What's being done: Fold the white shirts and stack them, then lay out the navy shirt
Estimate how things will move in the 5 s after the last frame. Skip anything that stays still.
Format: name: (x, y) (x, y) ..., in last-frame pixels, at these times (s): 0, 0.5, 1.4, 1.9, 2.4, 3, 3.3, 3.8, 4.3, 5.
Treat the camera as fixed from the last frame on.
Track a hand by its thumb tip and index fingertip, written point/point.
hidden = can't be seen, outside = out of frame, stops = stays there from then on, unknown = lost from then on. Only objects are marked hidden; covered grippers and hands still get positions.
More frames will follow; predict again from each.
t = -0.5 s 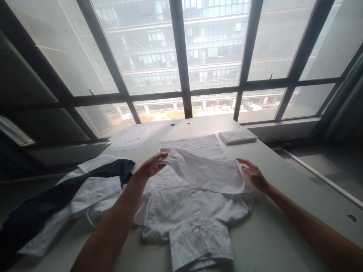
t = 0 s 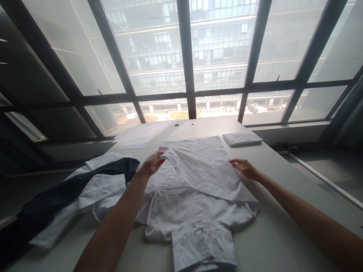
right hand: (232, 165)/(228, 163) (229, 160)/(232, 169) (232, 167)/(232, 168) (232, 167)/(232, 168) (232, 167)/(232, 169) (232, 164)/(233, 167) (231, 165)/(234, 168) (233, 165)/(235, 167) (236, 166)/(239, 168) (231, 163)/(223, 160)

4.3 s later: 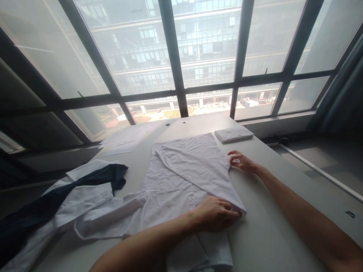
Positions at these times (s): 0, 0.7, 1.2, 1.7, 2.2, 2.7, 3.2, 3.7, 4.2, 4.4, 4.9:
left hand: (235, 220)/(234, 221) (235, 217)/(239, 197) (239, 231)/(246, 206) (244, 242)/(248, 215) (245, 248)/(249, 223) (244, 247)/(250, 227) (242, 246)/(249, 228) (240, 223)/(244, 208) (239, 238)/(249, 216) (240, 239)/(249, 215) (240, 236)/(246, 210)
right hand: (229, 164)/(231, 165) (224, 161)/(215, 158) (226, 158)/(224, 152) (219, 169)/(213, 162) (222, 167)/(217, 159) (228, 163)/(230, 166) (230, 164)/(231, 166) (230, 166)/(231, 168) (222, 163)/(216, 156) (216, 172)/(210, 162) (220, 168)/(215, 158)

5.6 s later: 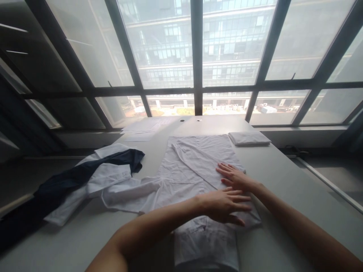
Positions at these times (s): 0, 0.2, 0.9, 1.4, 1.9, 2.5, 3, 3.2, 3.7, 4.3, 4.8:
left hand: (245, 225)/(254, 211) (210, 179)/(218, 172) (105, 164)/(104, 167) (184, 158)/(188, 146) (180, 204)/(189, 198) (156, 210)/(164, 192) (167, 171)/(172, 166) (167, 172)/(170, 169) (160, 168)/(163, 164) (161, 172)/(163, 164) (161, 171)/(164, 168)
right hand: (222, 180)/(216, 169) (221, 181)/(216, 170) (204, 163)/(199, 161) (174, 146)/(175, 143) (209, 124)/(210, 122) (209, 124)/(210, 121) (208, 123)/(208, 119) (214, 120)/(214, 117) (217, 139)/(220, 137) (220, 140)/(220, 139) (213, 148)/(212, 144)

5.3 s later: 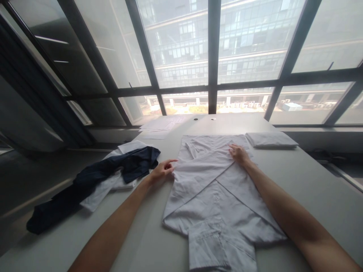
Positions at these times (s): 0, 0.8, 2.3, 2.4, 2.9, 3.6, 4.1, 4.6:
left hand: (176, 169)/(179, 162) (199, 194)/(206, 184) (197, 189)/(200, 176) (197, 188)/(200, 175) (193, 182)/(194, 170) (194, 178)/(198, 169) (195, 186)/(198, 172) unknown
right hand: (230, 149)/(229, 146) (231, 151)/(230, 148) (228, 152)/(229, 147) (228, 152)/(229, 147) (228, 152)/(229, 148) (224, 154)/(222, 148) (231, 149)/(229, 144) (229, 150)/(230, 145)

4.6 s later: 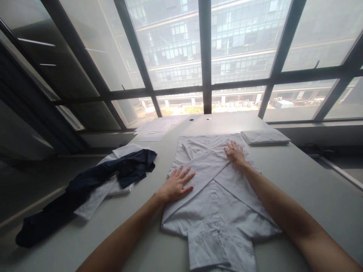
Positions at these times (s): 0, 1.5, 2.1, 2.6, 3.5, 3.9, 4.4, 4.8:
white long-sleeved shirt: (212, 184) (212, 184) (212, 183) (212, 184) (207, 169) stops
right hand: (225, 149)/(226, 144) (235, 147)/(234, 147) (226, 150)/(229, 145) (222, 153)/(224, 146) (225, 160)/(225, 151) (233, 158)/(232, 151) (234, 157)/(234, 148) (233, 159)/(233, 152)

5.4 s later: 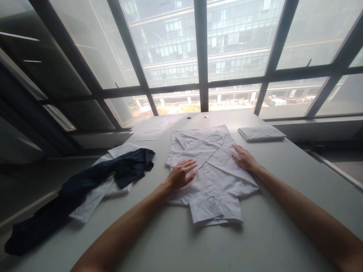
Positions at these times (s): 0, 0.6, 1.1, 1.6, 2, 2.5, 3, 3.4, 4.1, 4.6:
left hand: (194, 174)/(199, 166) (182, 164)/(183, 155) (192, 173)/(195, 164) stops
right hand: (232, 154)/(232, 146) (234, 151)/(232, 145) (228, 163)/(223, 155) (229, 161)/(223, 154) (229, 160)/(224, 153) (229, 160)/(224, 153) (228, 162)/(224, 157) (228, 162)/(224, 157) (228, 160)/(227, 151) (230, 158)/(228, 151)

